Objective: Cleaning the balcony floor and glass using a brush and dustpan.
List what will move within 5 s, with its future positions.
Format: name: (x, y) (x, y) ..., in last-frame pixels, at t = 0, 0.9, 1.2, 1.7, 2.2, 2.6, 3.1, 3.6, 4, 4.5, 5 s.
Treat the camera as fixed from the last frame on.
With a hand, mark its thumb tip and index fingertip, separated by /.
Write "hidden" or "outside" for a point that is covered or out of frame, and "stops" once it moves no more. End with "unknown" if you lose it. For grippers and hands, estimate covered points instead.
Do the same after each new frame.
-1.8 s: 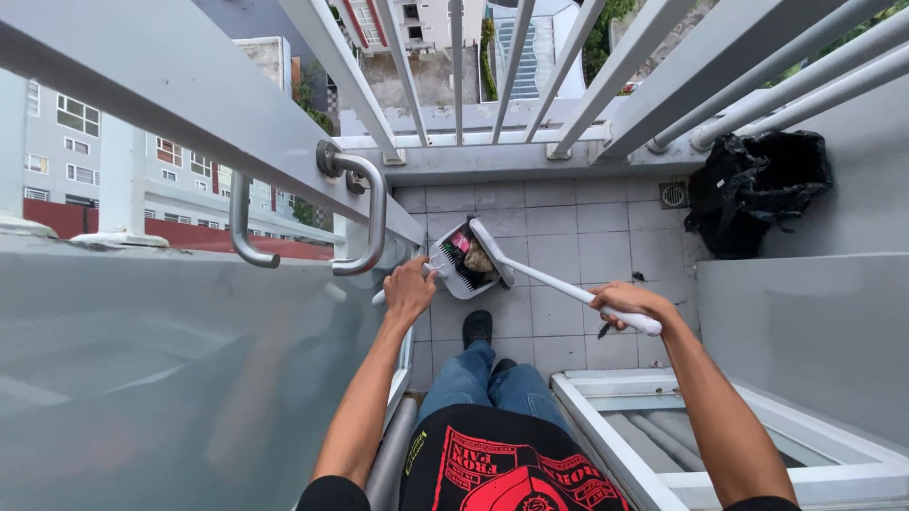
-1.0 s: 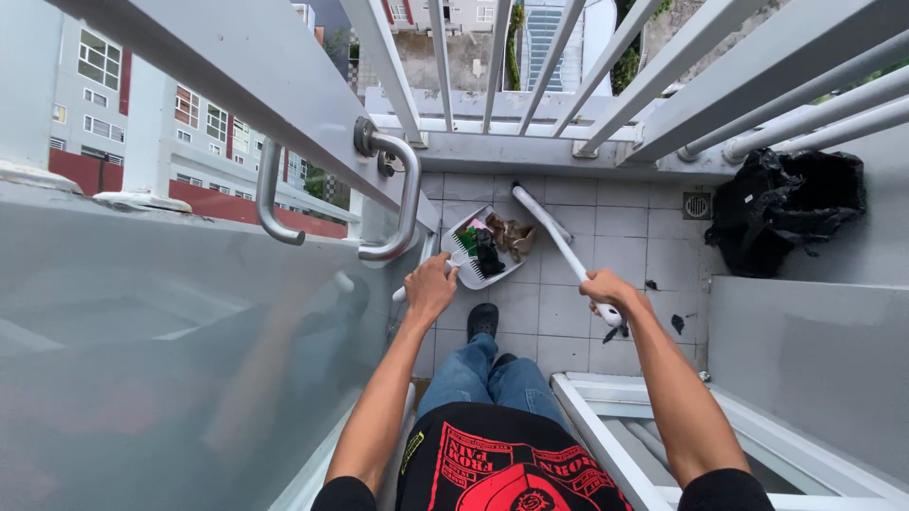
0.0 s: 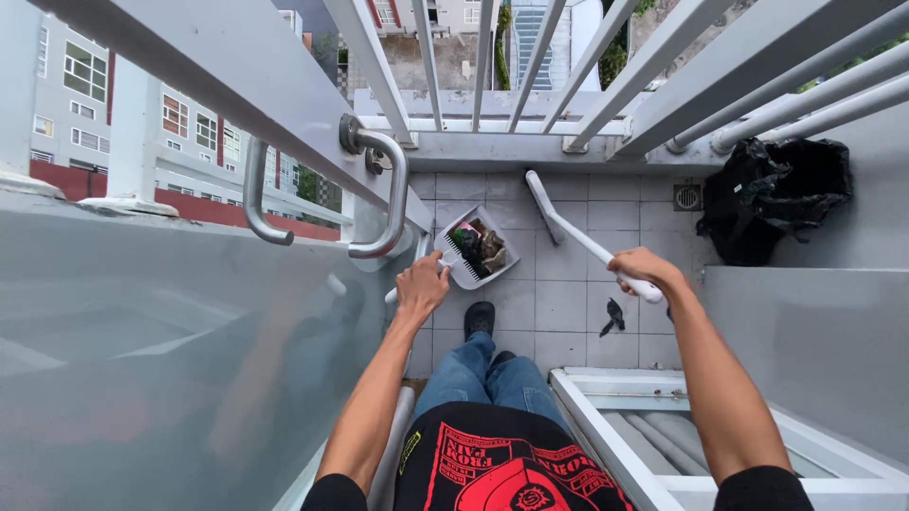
white long-handled broom: (575, 234) (547, 271) (568, 253) (565, 248) (534, 270) (535, 256) (537, 260) (538, 255) (531, 222) (500, 208) (503, 242)
white long-handled dustpan: (472, 251) (467, 260) (469, 260) (470, 260) (467, 261) (465, 261) (468, 261) (470, 265) (464, 262) (454, 261) (455, 267)
left hand: (448, 270)/(440, 256) (444, 272)/(437, 261) (443, 274)/(436, 258) (445, 271)/(437, 261) (444, 273)/(436, 259) (443, 272)/(434, 259) (444, 275)/(437, 262) (455, 284)/(447, 263) (447, 289)/(432, 274) (456, 306)/(442, 295) (457, 305)/(444, 294)
right hand: (611, 266)/(610, 269) (608, 297)/(602, 288) (623, 282)/(621, 290) (591, 295)/(591, 292) (572, 290)/(572, 293) (633, 283)/(583, 245) (575, 271)/(576, 270) (572, 260)/(575, 257) (553, 229)/(556, 223) (520, 234)/(520, 218) (530, 253)/(526, 239)

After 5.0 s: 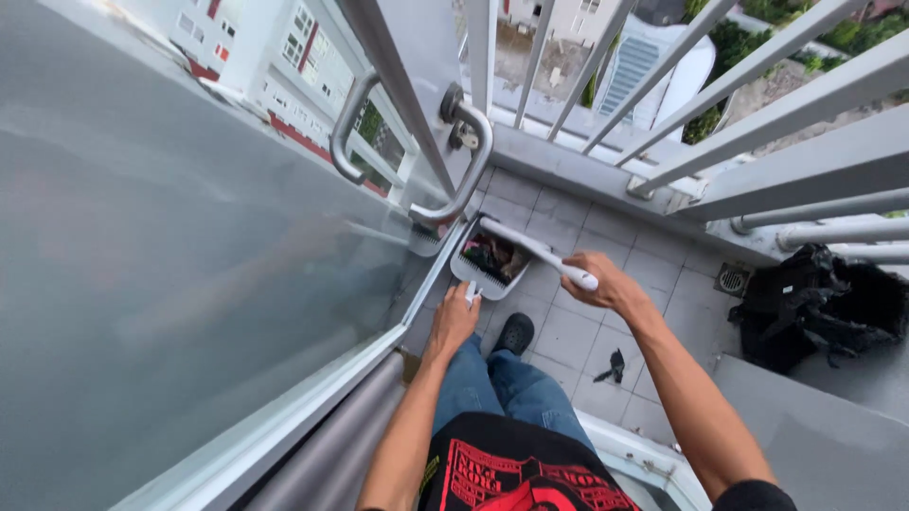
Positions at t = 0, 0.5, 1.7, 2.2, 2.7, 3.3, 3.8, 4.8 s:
white long-handled broom: (543, 254) (562, 224) (554, 228) (556, 224) (545, 220) (504, 235) (482, 241) (472, 239)
white long-handled dustpan: (489, 261) (487, 259) (493, 250) (495, 244) (492, 242) (473, 245) (461, 243) (452, 244)
left hand: (477, 297)/(468, 282) (475, 297)/(462, 283) (478, 293)/(469, 282) (482, 283)/(472, 268) (487, 284)/(471, 266) (473, 295)/(461, 278) (443, 284)/(434, 271) (440, 279)/(437, 263)
right hand: (565, 274)/(565, 260) (591, 256)/(588, 242) (570, 258)/(571, 243) (572, 256)/(575, 240) (556, 258)/(562, 242) (483, 285)/(475, 268) (452, 297)/(449, 273) (451, 282)/(443, 263)

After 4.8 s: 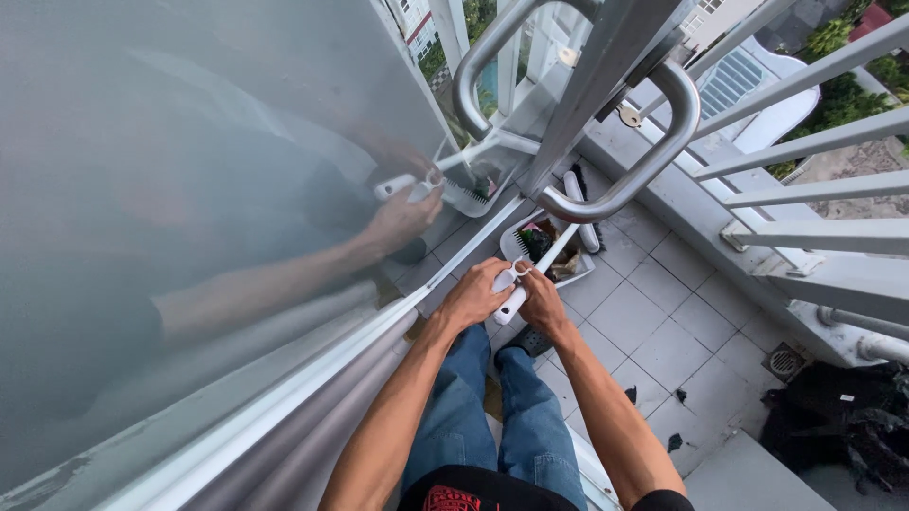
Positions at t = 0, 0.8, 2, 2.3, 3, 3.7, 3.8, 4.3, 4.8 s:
white long-handled broom: (557, 247) (566, 253) (547, 245) (550, 247) (591, 243) (645, 244) (652, 242) (651, 213) (633, 241)
white long-handled dustpan: (540, 251) (541, 250) (546, 251) (552, 252) (557, 250) (568, 250) (566, 252) (574, 237) (582, 237)
left hand: (514, 287)/(513, 265) (527, 288)/(521, 264) (516, 282)/(529, 253) (493, 292)/(531, 263) (542, 292)/(541, 262) (555, 304)/(546, 288) (552, 306)/(543, 288) (562, 294)/(553, 277) (569, 292)/(559, 276)
right hand: (515, 286)/(514, 262) (524, 302)/(536, 269) (509, 286)/(507, 274) (513, 291)/(510, 280) (560, 286)/(574, 263) (661, 261)/(668, 247) (672, 257)/(675, 247) (652, 236)/(665, 221) (646, 264)/(647, 254)

